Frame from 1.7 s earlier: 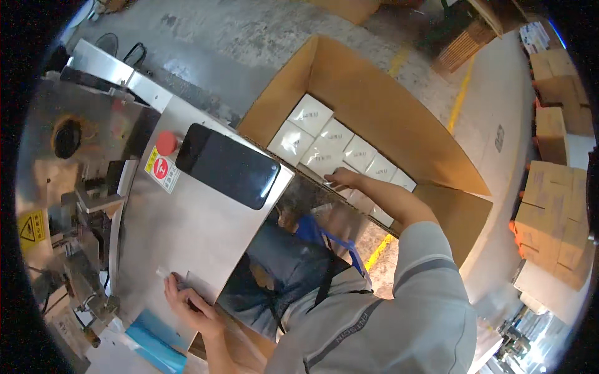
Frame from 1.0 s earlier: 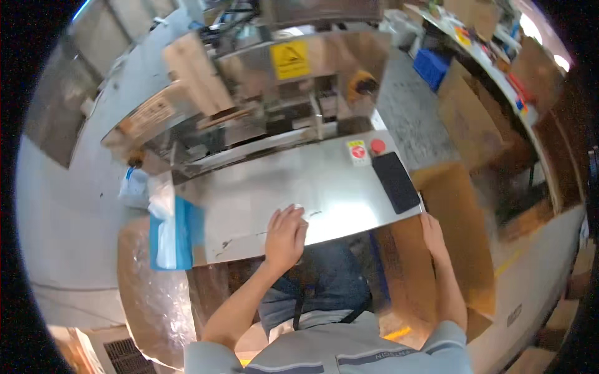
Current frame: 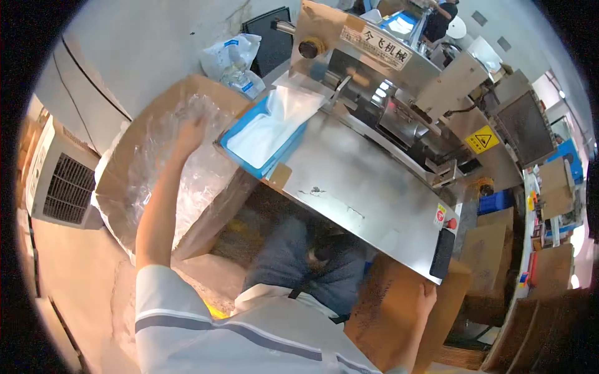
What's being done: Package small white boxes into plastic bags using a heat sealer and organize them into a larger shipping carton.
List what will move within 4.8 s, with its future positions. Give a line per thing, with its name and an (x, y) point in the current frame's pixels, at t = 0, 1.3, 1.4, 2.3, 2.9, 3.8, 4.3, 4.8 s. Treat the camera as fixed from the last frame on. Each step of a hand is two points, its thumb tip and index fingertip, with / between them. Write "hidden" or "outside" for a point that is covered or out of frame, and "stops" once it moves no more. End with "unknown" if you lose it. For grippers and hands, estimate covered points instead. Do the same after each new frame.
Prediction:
clear plastic bag: hidden (336, 96) (333, 142) (343, 272) (349, 248) (377, 146) (376, 152) (382, 145)
left hand: (208, 119)/(206, 116) (326, 110)/(326, 102) (349, 185)/(352, 179) (342, 246)/(348, 230) (338, 234)/(332, 228) (384, 124)/(375, 114) (364, 206)/(364, 179) (366, 206)/(363, 182)
right hand: (425, 284)/(433, 279) (437, 284)/(450, 282) (408, 272)/(440, 261) (368, 261)/(374, 260) (366, 259)/(367, 257) (409, 142)/(406, 143) (387, 144)/(400, 130) (389, 141)/(401, 130)

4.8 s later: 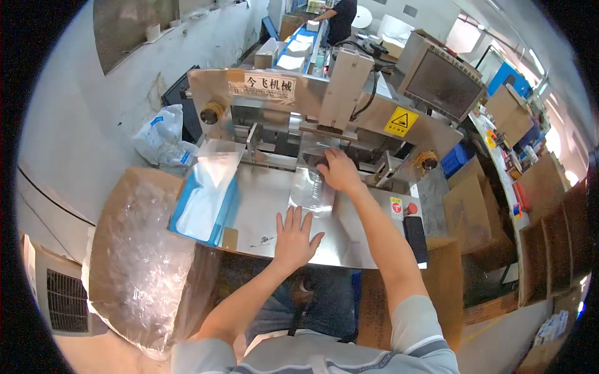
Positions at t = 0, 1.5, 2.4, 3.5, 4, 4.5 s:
small white box: hidden (318, 182) (338, 244) (412, 304) (396, 289) (409, 299)
clear plastic bag: (314, 174) (317, 186) (336, 245) (411, 304) (396, 289) (409, 299)
clear plastic offcut: hidden hidden (314, 210) (349, 228) (347, 233) (351, 237)
left hand: (323, 234)/(311, 214) (310, 216)/(288, 195) (328, 218)/(325, 204) (345, 245)/(346, 244) (344, 243)/(347, 242) (352, 245)/(355, 244)
right hand: (323, 166)/(330, 150) (346, 200)/(350, 189) (346, 247)/(345, 219) (414, 306)/(409, 314) (403, 293)/(394, 297) (398, 310)/(402, 309)

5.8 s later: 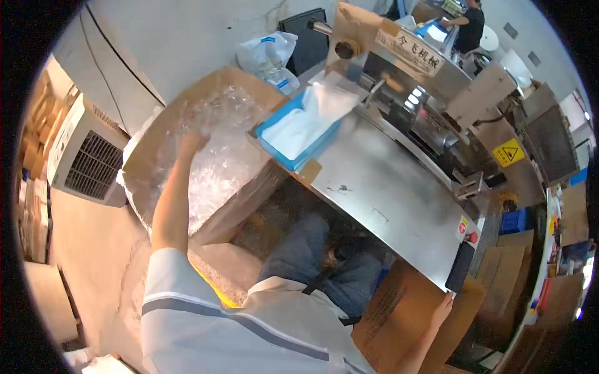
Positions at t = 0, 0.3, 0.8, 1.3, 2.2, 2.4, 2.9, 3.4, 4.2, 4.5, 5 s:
clear plastic bag: hidden hidden (337, 98) (372, 146) (373, 251) (375, 254) (387, 226) (401, 171) (406, 162) stops
left hand: (211, 127)/(209, 121) (305, 100)/(292, 86) (346, 79)/(342, 82) (398, 209)/(404, 203) (368, 251)/(376, 244) (373, 262)/(383, 253) (381, 213)/(381, 207) (415, 135)/(408, 138) (395, 218)/(397, 192) (397, 216)/(398, 191) (394, 213)/(395, 189)
right hand: (453, 294)/(452, 293) (458, 298)/(458, 297) (454, 319)/(463, 315) (427, 262)/(469, 245) (385, 266)/(392, 263) (381, 265)/(386, 264) (406, 249)/(409, 248) (434, 167)/(432, 171) (422, 156)/(431, 143) (424, 155)/(433, 143) (431, 146)/(440, 138)

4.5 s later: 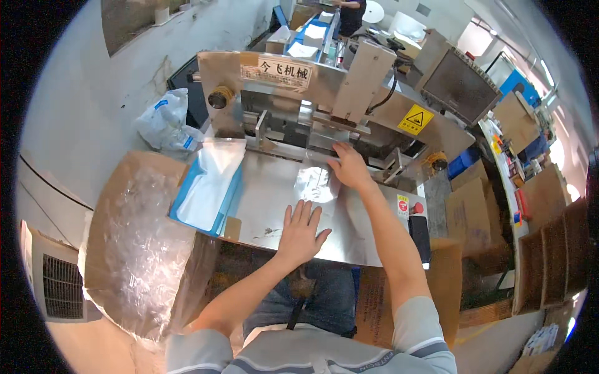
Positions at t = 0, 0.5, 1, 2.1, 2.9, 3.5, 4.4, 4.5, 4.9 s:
small white box: hidden hidden (326, 176) (326, 176) (357, 236) (384, 264) (373, 312) (370, 311) hidden
clear plastic bag: (319, 174) (320, 175) (325, 174) (326, 179) (357, 236) (381, 261) (373, 312) (370, 311) hidden
clear plastic offcut: hidden hidden hidden hidden hidden (387, 210) (360, 239) (358, 240) (354, 241)
left hand: (330, 230)/(320, 208) (326, 229)/(316, 208) (319, 222)/(300, 197) (312, 199)/(289, 179) (360, 242)/(355, 205) (384, 217)/(386, 215) (356, 246)/(360, 244) (354, 245)/(357, 243) (353, 244)/(354, 244)
right hand: (333, 160)/(337, 144) (335, 149)/(342, 136) (342, 148)/(349, 135) (361, 203)/(363, 194) (370, 236)/(368, 222) (379, 269)/(391, 238) (370, 320)/(365, 322) (364, 324)/(363, 327) (424, 282)/(417, 279)

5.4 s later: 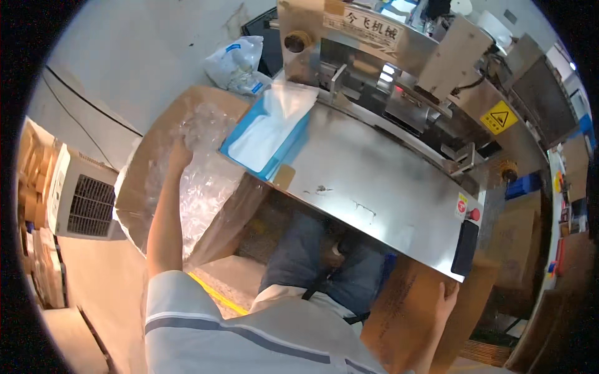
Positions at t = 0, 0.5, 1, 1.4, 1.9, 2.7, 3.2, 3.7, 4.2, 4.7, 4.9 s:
clear plastic bag: hidden (303, 97) (353, 118) (377, 257) (383, 245) (372, 206) (401, 130) (403, 151) (401, 141) (402, 141) (402, 146)
left hand: (191, 140)/(185, 134) (293, 88)/(291, 87) (347, 136)/(350, 133) (371, 246)/(364, 241) (375, 263)/(395, 250) (375, 175)/(365, 174) (396, 118)/(397, 114) (387, 209)/(386, 181) (389, 206)/(384, 178) (385, 200)/(376, 170) (382, 195)/(367, 163)
right hand: (446, 282)/(459, 279) (456, 297)/(468, 291) (441, 256)/(472, 235) (394, 247)/(401, 244) (381, 259)/(384, 257) (412, 199)/(413, 202) (429, 129)/(430, 129) (408, 142)/(421, 126) (411, 138)/(424, 126) (419, 124)/(431, 114) (421, 121)/(431, 110)

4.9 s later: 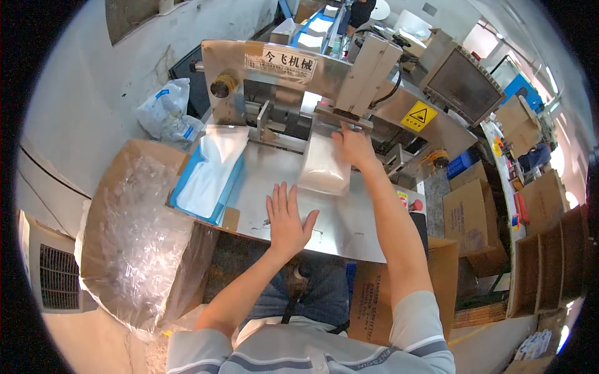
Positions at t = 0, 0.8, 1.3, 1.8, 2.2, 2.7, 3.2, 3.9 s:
small white box: (325, 164) (325, 164) (326, 179) (356, 241) (440, 282) (412, 316) (394, 309) (392, 304)
clear plastic bag: (325, 164) (326, 170) (325, 181) (354, 241) (440, 282) (412, 316) (394, 309) (392, 304)
left hand: (317, 213)/(296, 189) (315, 190)/(292, 169) (315, 173)/(300, 170) (314, 148)/(303, 150) (308, 139)/(308, 137) (297, 133)/(299, 131) (305, 157)/(305, 157) (149, 124)/(156, 117)
right hand: (338, 135)/(346, 122) (356, 188)/(359, 177) (342, 190)/(342, 182) (369, 242)/(374, 217) (450, 290)/(448, 285) (418, 320)/(417, 320) (400, 314)/(397, 318) (376, 314)/(376, 319)

